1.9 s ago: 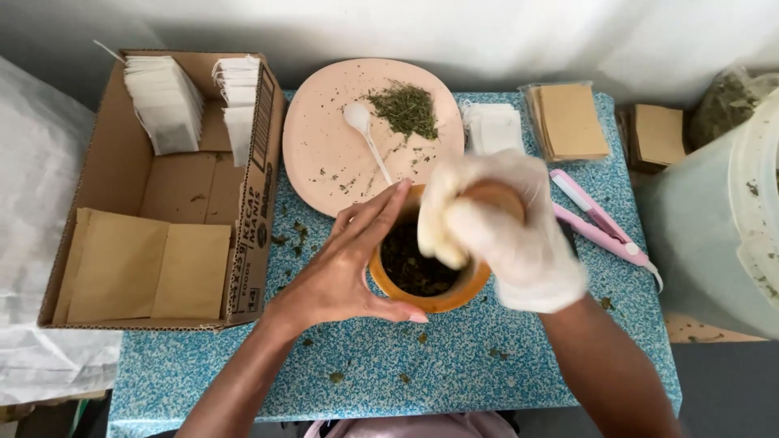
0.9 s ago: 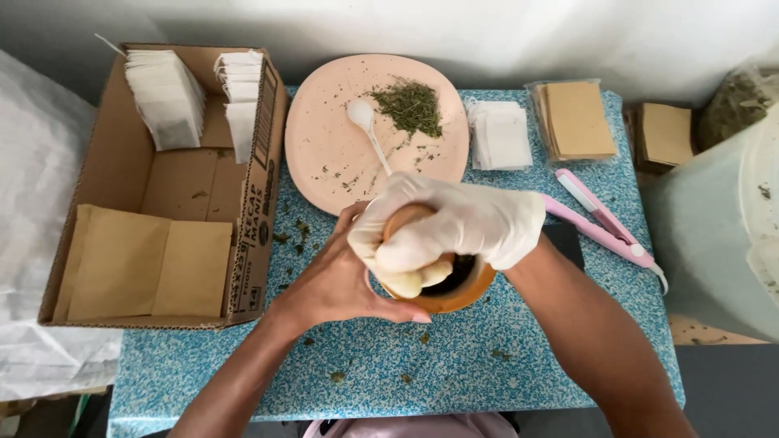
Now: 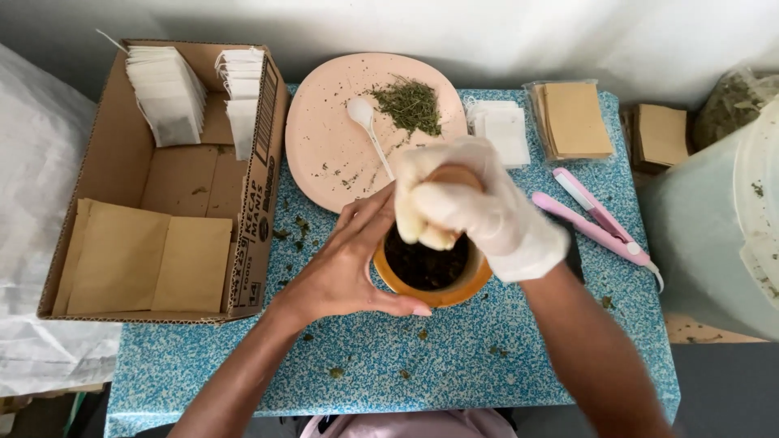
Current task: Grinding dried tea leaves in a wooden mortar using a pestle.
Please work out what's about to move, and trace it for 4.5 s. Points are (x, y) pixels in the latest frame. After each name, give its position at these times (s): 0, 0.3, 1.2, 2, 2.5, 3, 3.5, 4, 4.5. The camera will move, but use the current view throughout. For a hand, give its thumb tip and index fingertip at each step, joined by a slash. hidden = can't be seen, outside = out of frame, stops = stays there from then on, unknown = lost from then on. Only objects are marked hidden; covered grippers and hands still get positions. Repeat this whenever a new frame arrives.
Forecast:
wooden pestle: (448, 200) (464, 207) (456, 220) (454, 242) (481, 236) (442, 212) (462, 207) (478, 236) (463, 221)
left hand: (423, 319)/(406, 187) (426, 319)/(404, 177) (427, 316)/(424, 178) (438, 321)/(400, 186) stops
right hand: (410, 202)/(416, 235) (469, 148)/(447, 195) (481, 141)/(472, 197) (444, 205)/(435, 242) (504, 207)/(472, 223) (455, 150)/(427, 215) (479, 152)/(447, 183) (469, 208)/(461, 247) (486, 183)/(455, 206)

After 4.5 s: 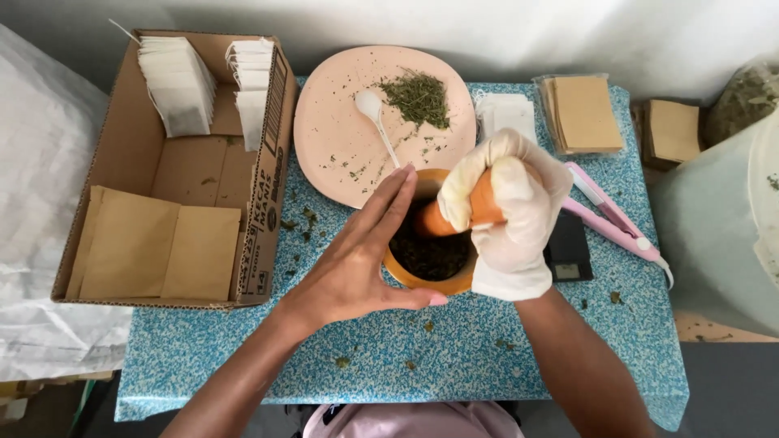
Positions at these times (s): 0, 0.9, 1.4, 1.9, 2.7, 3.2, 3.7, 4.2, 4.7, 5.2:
wooden pestle: (472, 204) (459, 209) (484, 207) (507, 219) (484, 225) (473, 216) (471, 183) (455, 190) (453, 204) (472, 215)
left hand: (441, 307)/(412, 174) (452, 306)/(405, 176) (442, 317)/(404, 184) (446, 310)/(393, 185) (424, 316)/(404, 166) (430, 317)/(398, 166) (434, 305)/(393, 166) stops
right hand: (497, 164)/(465, 191) (478, 137)/(449, 188) (498, 153)/(468, 188) (555, 168)/(492, 203) (491, 192)/(456, 214) (474, 183)/(446, 207) (501, 116)/(469, 161) (487, 119)/(441, 173) (478, 135)/(447, 208) (504, 161)/(461, 210)

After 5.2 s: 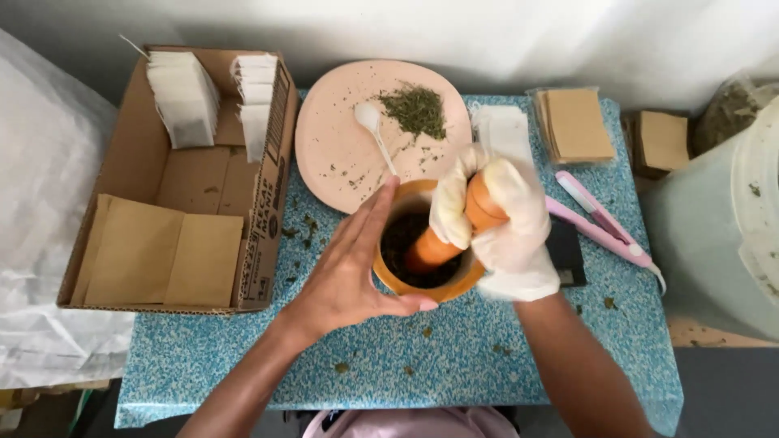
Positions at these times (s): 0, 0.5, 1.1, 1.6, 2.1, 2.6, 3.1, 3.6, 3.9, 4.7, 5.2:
wooden pestle: (464, 220) (472, 218) (478, 223) (511, 219) (489, 218) (478, 219) (464, 231) (455, 225) (466, 226) (445, 241) (454, 225)
left hand: (431, 311)/(389, 179) (451, 308)/(389, 191) (444, 308)/(394, 192) (444, 311)/(404, 192) (428, 313)/(416, 182) (428, 315)/(417, 181) (425, 322)/(416, 176) (426, 320)/(406, 179) stops
right hand: (493, 169)/(454, 215) (491, 156)/(451, 204) (502, 187)/(466, 191) (562, 171)/(513, 204) (523, 151)/(478, 204) (483, 177)/(457, 208) (451, 212)/(423, 240) (460, 195)/(431, 220) (513, 191)/(466, 197) (468, 220)/(428, 242) (484, 179)/(453, 210)

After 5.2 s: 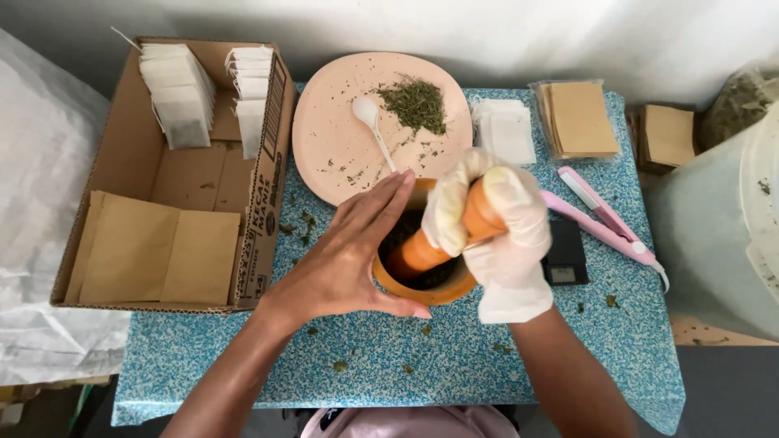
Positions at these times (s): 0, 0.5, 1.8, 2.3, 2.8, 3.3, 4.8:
wooden pestle: (456, 227) (466, 236) (477, 228) (476, 252) (471, 227) (474, 204) (438, 224)
left hand: (425, 322)/(407, 179) (425, 326)/(406, 180) (443, 338)/(402, 186) (425, 327)/(414, 179) (427, 322)/(414, 176) stops
right hand: (488, 180)/(456, 211) (495, 163)/(481, 227) (468, 192)/(439, 221) (478, 274)/(473, 237) (532, 163)/(485, 217) (487, 148)/(459, 190) (420, 173)/(421, 241)

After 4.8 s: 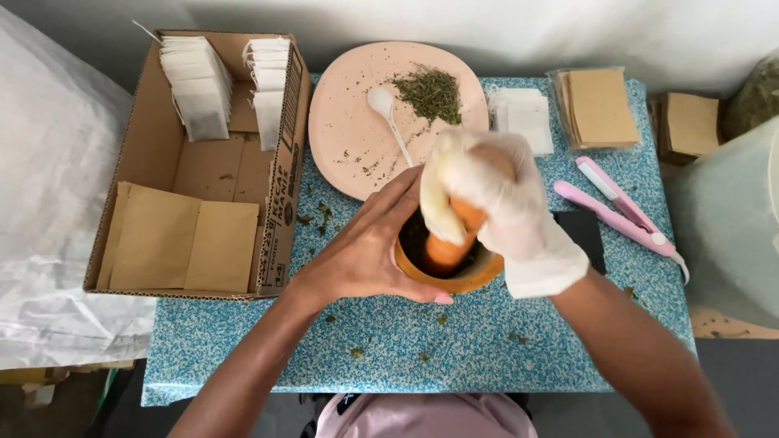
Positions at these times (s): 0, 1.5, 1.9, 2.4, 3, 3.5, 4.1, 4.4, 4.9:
wooden pestle: (465, 211) (494, 199) (494, 193) (504, 201) (491, 186) (461, 190) (476, 202) (443, 206) (476, 188)
left hand: (446, 306)/(436, 168) (446, 305)/(431, 159) (446, 303)/(431, 159) (449, 304)/(431, 159) (446, 303)/(428, 157) (456, 310)/(443, 178) (448, 303)/(428, 158) (451, 302)/(447, 203) (451, 302)/(432, 160)
right hand: (449, 159)/(446, 227) (517, 144)/(472, 185) (560, 105)/(514, 160) (500, 159)/(471, 203) (524, 96)/(511, 151) (416, 170)/(421, 198) (487, 131)/(473, 193) (396, 191)/(409, 234) (518, 93)/(477, 165)

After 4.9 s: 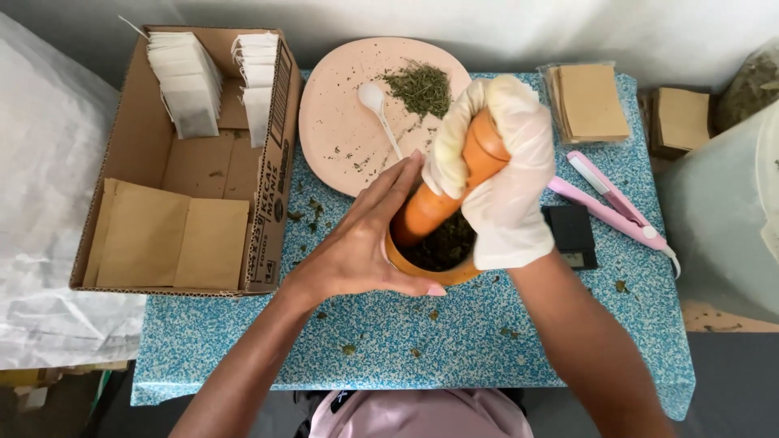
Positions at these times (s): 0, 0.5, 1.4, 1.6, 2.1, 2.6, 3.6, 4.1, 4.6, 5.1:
wooden pestle: (458, 179) (459, 194) (498, 205) (492, 183) (483, 209) (497, 170) (476, 161) (492, 185) (456, 161) (449, 205)
left hand: (439, 296)/(419, 154) (438, 297)/(428, 167) (435, 298)/(414, 156) (437, 297)/(417, 153) (442, 295)/(415, 157) (451, 282)/(409, 159) (434, 290)/(410, 153) (434, 290)/(408, 157) stops
right hand: (496, 82)/(458, 156) (441, 143)/(420, 206) (520, 145)/(468, 203) (547, 112)/(459, 166) (539, 124)/(474, 201) (598, 91)/(518, 129) (550, 57)/(496, 103) (501, 106)/(489, 186) (529, 52)/(463, 123) (412, 154)/(418, 226)

